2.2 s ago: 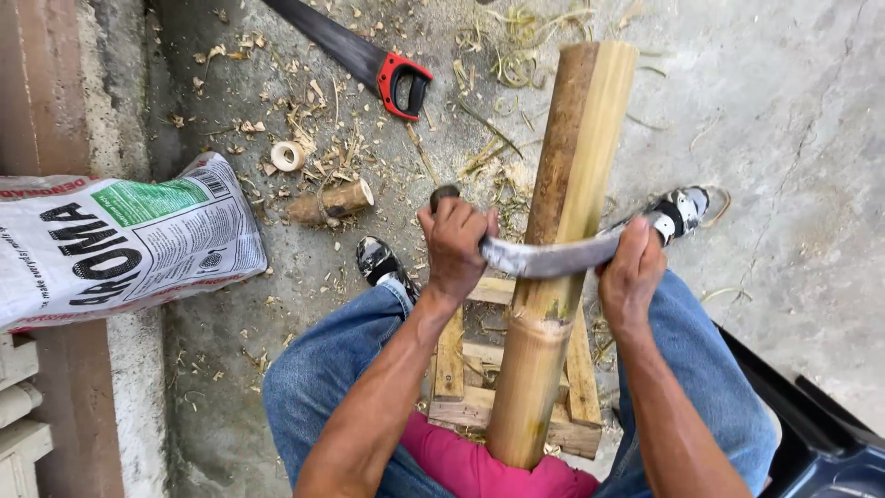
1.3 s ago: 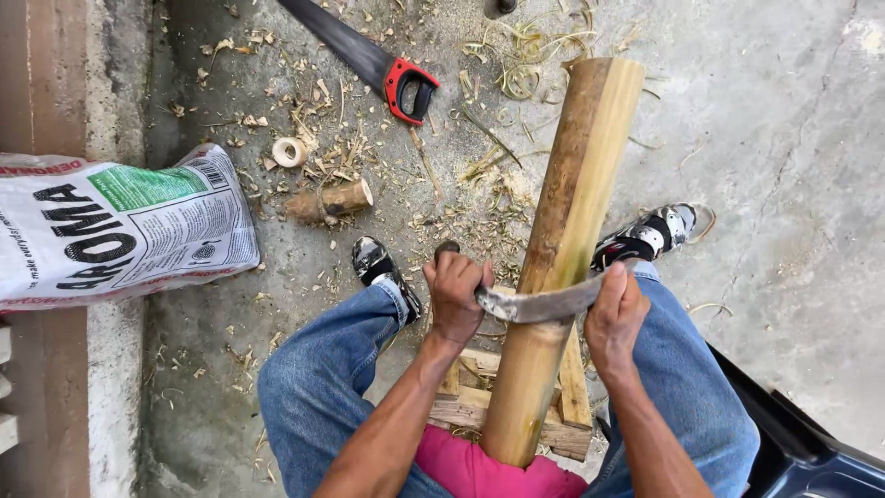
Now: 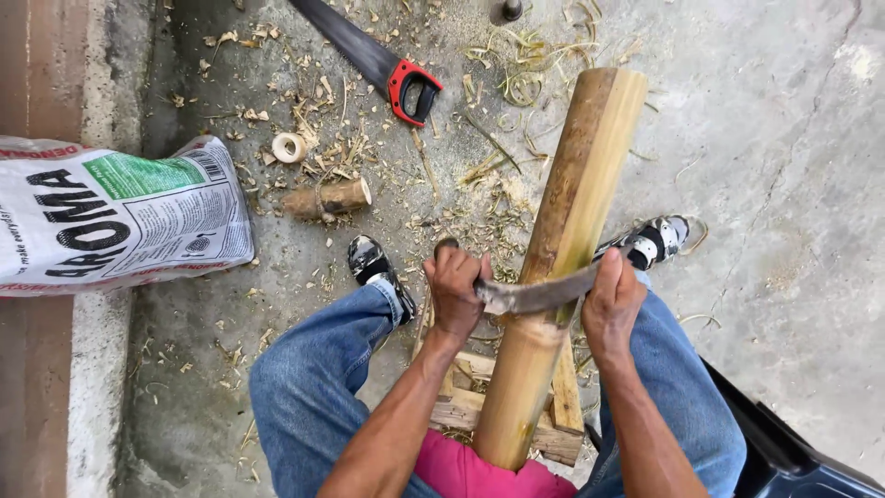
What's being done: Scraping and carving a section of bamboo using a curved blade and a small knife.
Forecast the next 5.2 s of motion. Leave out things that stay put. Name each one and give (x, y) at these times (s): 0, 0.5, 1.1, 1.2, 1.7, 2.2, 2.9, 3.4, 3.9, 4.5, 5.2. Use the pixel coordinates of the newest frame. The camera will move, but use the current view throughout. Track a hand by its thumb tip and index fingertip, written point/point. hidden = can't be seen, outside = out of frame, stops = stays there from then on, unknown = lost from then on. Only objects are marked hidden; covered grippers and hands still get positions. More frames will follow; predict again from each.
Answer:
curved steel blade with dark handle: (526, 297) (561, 171) (553, 151) (495, 185) (516, 353) (542, 308) (526, 350) (510, 357) (546, 291) (529, 336) (538, 283)
left hand: (493, 256)/(481, 273) (523, 137)/(514, 149) (520, 174)/(493, 184) (483, 244)/(465, 263) (493, 378)/(497, 382) (528, 337)/(518, 348) (519, 377)/(513, 379) (499, 389)/(496, 408) (531, 323)/(524, 333) (516, 369)/(510, 387) (526, 317)/(525, 336)
right hand: (615, 252)/(605, 279) (674, 105)/(658, 150) (751, 74)/(710, 129) (752, 170)/(711, 214) (470, 375)/(487, 349) (520, 286)/(537, 309) (504, 328)/(519, 345) (487, 349)/(506, 362) (532, 258)/(545, 282) (506, 314)/(522, 334) (518, 252)/(535, 287)

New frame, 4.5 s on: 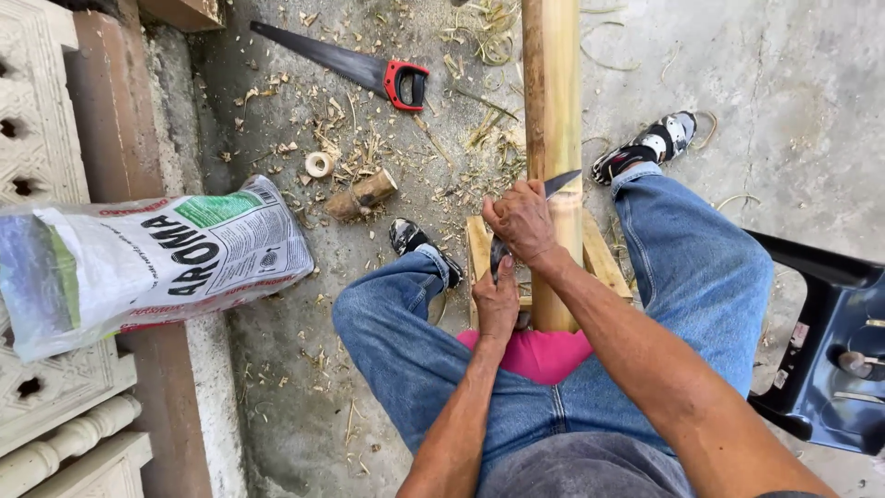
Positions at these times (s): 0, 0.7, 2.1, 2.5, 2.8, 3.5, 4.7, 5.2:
curved steel blade with dark handle: (509, 225) (501, 178) (507, 169) (510, 187) (509, 224) (484, 238) (490, 171) (495, 202)
left hand: (508, 258)/(512, 283) (500, 208)/(508, 231) (506, 197)/(506, 213) (510, 217)/(508, 219) (508, 247)/(509, 254) (481, 258)/(491, 280) (493, 199)/(492, 212) (493, 239)/(492, 250)
right hand: (481, 208)/(503, 226) (476, 157)/(502, 185) (482, 139)/(505, 167) (488, 158)/(506, 183) (488, 191)/(511, 215) (454, 208)/(479, 227) (465, 142)/(487, 164) (470, 185)/(489, 205)

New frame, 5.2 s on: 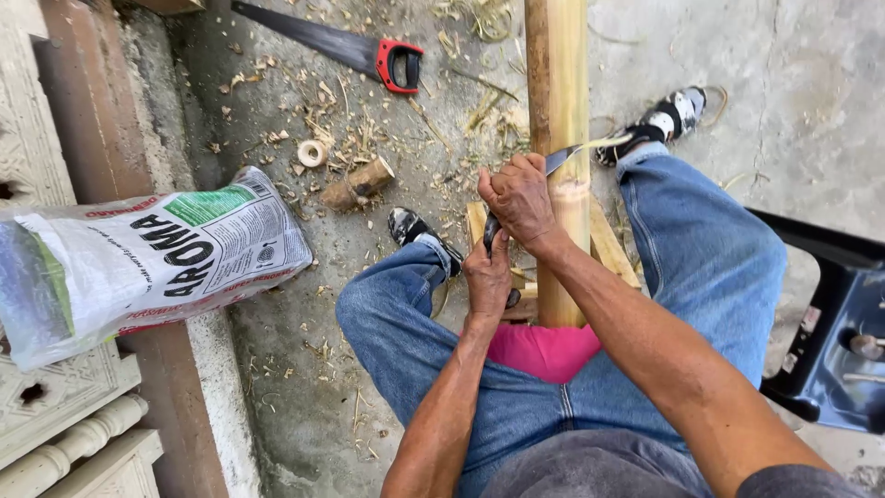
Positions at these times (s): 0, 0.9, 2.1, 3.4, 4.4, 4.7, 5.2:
curved steel blade with dark handle: (505, 205) (515, 223) (516, 228) (504, 268) (494, 243) (502, 230) (506, 219)
left hand: (502, 243)/(501, 253) (517, 246)/(516, 250) (517, 258)/(518, 267) (497, 294)/(503, 311) (490, 273)/(498, 298) (501, 260)/(507, 280) (501, 251)/(509, 272)
right hand: (479, 188)/(498, 208) (486, 190)/(510, 212) (486, 205)/(508, 222) (483, 236)/(507, 255) (468, 221)/(495, 240) (476, 209)/(498, 222) (473, 193)/(500, 214)

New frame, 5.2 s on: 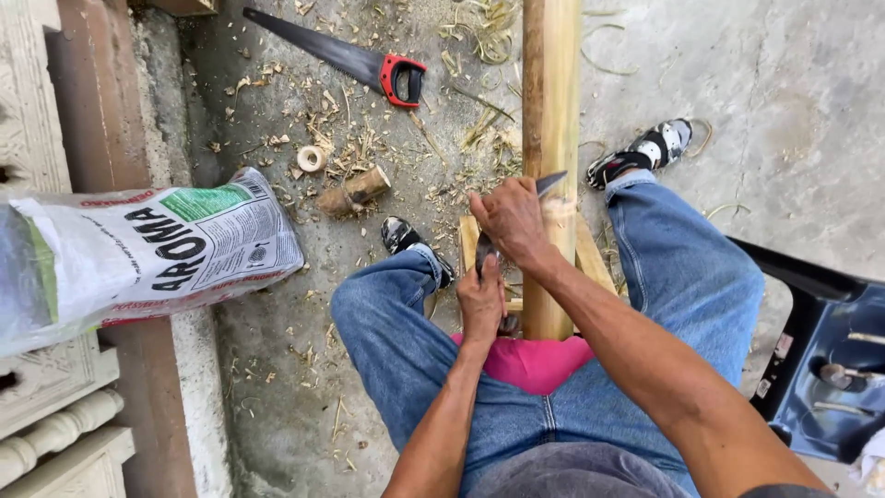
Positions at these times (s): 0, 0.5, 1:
left hand: (492, 260)/(499, 282) (499, 269)/(499, 283) (500, 247)/(497, 261)
right hand: (467, 203)/(493, 224) (478, 209)/(501, 234) (485, 179)/(508, 206)

